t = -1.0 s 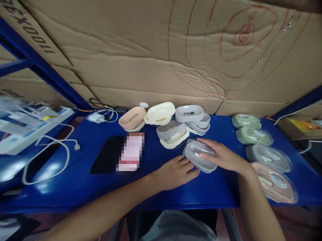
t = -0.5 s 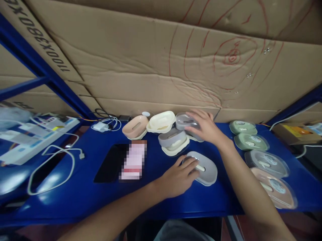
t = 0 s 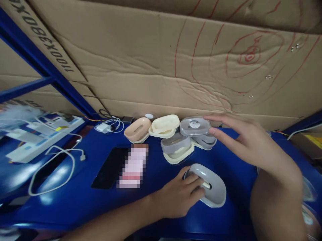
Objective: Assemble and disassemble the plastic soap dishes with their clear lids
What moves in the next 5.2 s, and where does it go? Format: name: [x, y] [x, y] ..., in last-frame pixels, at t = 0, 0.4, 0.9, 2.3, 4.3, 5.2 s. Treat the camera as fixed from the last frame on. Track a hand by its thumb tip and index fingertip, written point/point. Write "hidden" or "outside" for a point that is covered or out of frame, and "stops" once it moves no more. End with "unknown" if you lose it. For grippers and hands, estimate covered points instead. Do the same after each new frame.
gray slotted soap dish tray: [207, 185] [206, 177] [155, 122] [151, 132] stops
cream soap dish base: hidden [208, 215] [196, 183] [183, 123] stops
clear lid with sticker: [308, 218] [308, 218] [308, 218] [280, 210] hidden [184, 118]
pink slotted soap dish tray: [293, 218] [293, 218] [293, 218] [274, 208] [164, 119] [143, 116]
left hand: [198, 195]/[202, 192] [193, 182]/[199, 181] [152, 131]/[154, 125] [176, 156]/[183, 152] [158, 134]/[161, 125] [136, 122]/[138, 117]
right hand: [211, 131]/[202, 118] [227, 195]/[205, 177] [198, 197]/[194, 184] [279, 226]/[283, 202] unknown

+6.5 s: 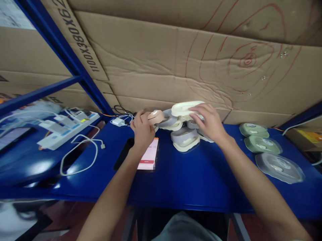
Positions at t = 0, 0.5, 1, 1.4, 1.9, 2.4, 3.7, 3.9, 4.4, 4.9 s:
pink slotted soap dish tray: [155, 118] [140, 123] stops
cream soap dish base: [188, 108] [172, 111] [164, 120] [160, 123] [159, 135] [169, 135] [160, 116] [162, 117] [158, 116] [158, 116]
clear lid with sticker: [281, 166] [281, 166] [264, 171] [235, 157] [229, 132] [229, 132] [229, 132] [229, 132] hidden hidden
gray slotted soap dish tray: [278, 167] [278, 167] [262, 172] [231, 160] [224, 152] [226, 151] [227, 152] [227, 152] [235, 136] [227, 128]
left hand: [149, 127]/[151, 114] [155, 128]/[158, 116] [155, 127]/[156, 118] [151, 128]/[157, 120] [160, 124]/[160, 123] [171, 136]/[173, 131] [163, 124]/[167, 124] [162, 124]/[166, 121] [188, 150]/[195, 150] [192, 159]/[194, 159]
right hand: [191, 116]/[188, 113] [230, 136]/[228, 127] [258, 184]/[262, 168] [233, 157]/[234, 149] [221, 159]/[221, 150] [224, 160]/[222, 151] [225, 162]/[223, 153] [225, 161]/[224, 152] [230, 144]/[231, 137] [231, 152]/[230, 143]

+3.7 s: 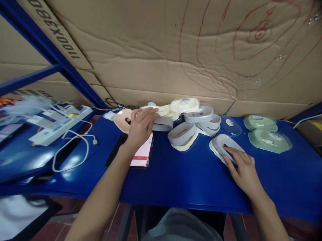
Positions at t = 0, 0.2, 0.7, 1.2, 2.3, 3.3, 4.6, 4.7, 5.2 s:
gray slotted soap dish tray: [227, 149] [228, 149] [239, 131] [225, 118] stops
cream soap dish base: [217, 153] [217, 153] [217, 153] [217, 153] [209, 148] [202, 147] [202, 149] [202, 150] [201, 158]
clear lid with sticker: [271, 139] [271, 139] [271, 139] [271, 139] [266, 155] [221, 142] [204, 146] stops
green slotted soap dish tray: [268, 141] [268, 141] [268, 141] [268, 141] [263, 157] [232, 160] [233, 163] [232, 164] [237, 151]
left hand: [154, 118]/[161, 118] [155, 118]/[160, 114] [182, 147]/[190, 147] [187, 156]/[190, 156] [202, 181]/[205, 165] [198, 175]/[201, 168] [196, 170]/[197, 169] stops
right hand: [225, 158]/[223, 149] [224, 158]/[224, 148] [231, 140]/[233, 131] [232, 148]/[231, 138] [263, 162]/[274, 152] [222, 152]/[212, 148] [228, 157]/[224, 144] [228, 159]/[226, 147] [236, 143]/[234, 132]

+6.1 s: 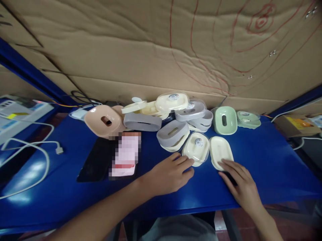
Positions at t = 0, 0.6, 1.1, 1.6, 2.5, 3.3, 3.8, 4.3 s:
cream soap dish base: [221, 153] [198, 144] stops
clear lid with sticker: [249, 118] [249, 118] [249, 122] [249, 124] [227, 120] [222, 115] stops
green slotted soap dish tray: [247, 120] [247, 120] [247, 124] [252, 125] [252, 125] [249, 125] [246, 126] [245, 127]
right hand: [223, 175]/[221, 164] [220, 158]/[220, 142] [246, 127]/[250, 120] [245, 127]/[255, 117] [228, 128]/[236, 116] [239, 131]/[239, 124] [242, 129]/[246, 122] [241, 128]/[246, 127]

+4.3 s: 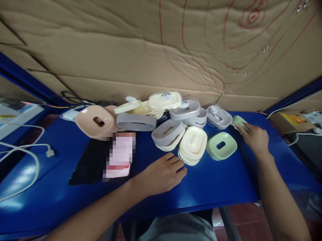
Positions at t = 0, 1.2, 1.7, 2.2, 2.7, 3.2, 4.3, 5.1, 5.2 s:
gray slotted soap dish tray: [136, 122] [136, 122] [136, 122] [140, 123] [159, 120] [166, 117] [166, 118] [155, 110] [153, 114]
cream soap dish base: [193, 143] [193, 143] [193, 143] [193, 143] [193, 143] [193, 143] [174, 189] [171, 181] [171, 180]
green slotted soap dish tray: [241, 124] [221, 137] stops
cream soap dish base: hidden [238, 127] [239, 130] [238, 128] [238, 113] [213, 122] stops
left hand: [181, 173]/[180, 174] [181, 173]/[181, 173] [166, 149]/[173, 144] [132, 123]/[138, 115] [146, 121]/[141, 118] [156, 131]/[156, 123] [163, 136]/[162, 120] [157, 131]/[152, 109] [156, 130]/[148, 107]
right hand: [237, 125]/[242, 124] [235, 129]/[230, 131] [235, 131]/[240, 130] [233, 131]/[239, 126] [233, 127]/[235, 119] [221, 140]/[218, 133] [195, 215]/[187, 204] [191, 194]/[185, 189] [191, 191]/[184, 188]

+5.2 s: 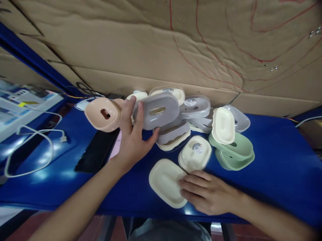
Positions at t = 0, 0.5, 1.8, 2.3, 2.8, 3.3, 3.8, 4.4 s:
gray slotted soap dish tray: [157, 111] [156, 116] [181, 192] [164, 184] [166, 184] [166, 183] [166, 185] [168, 190]
clear lid with sticker: [168, 92] [168, 92] [168, 92] [168, 92] [168, 92] [168, 99] [171, 107] [168, 191]
cream soap dish base: [169, 183] [169, 180] [156, 168] [172, 209] hidden hidden hidden hidden
left hand: [158, 128]/[149, 103] [143, 120]/[151, 109] [173, 216]/[180, 193] [157, 208]/[161, 186] [161, 205]/[169, 187] [158, 120]/[158, 99] [166, 129]/[170, 109] [165, 208]/[174, 198]
right hand: [189, 200]/[182, 194] [187, 202]/[181, 192] [187, 206]/[183, 198] [186, 202]/[186, 194] [183, 201]/[177, 190] [183, 203]/[177, 190] [185, 203]/[177, 189] [185, 201]/[174, 188]

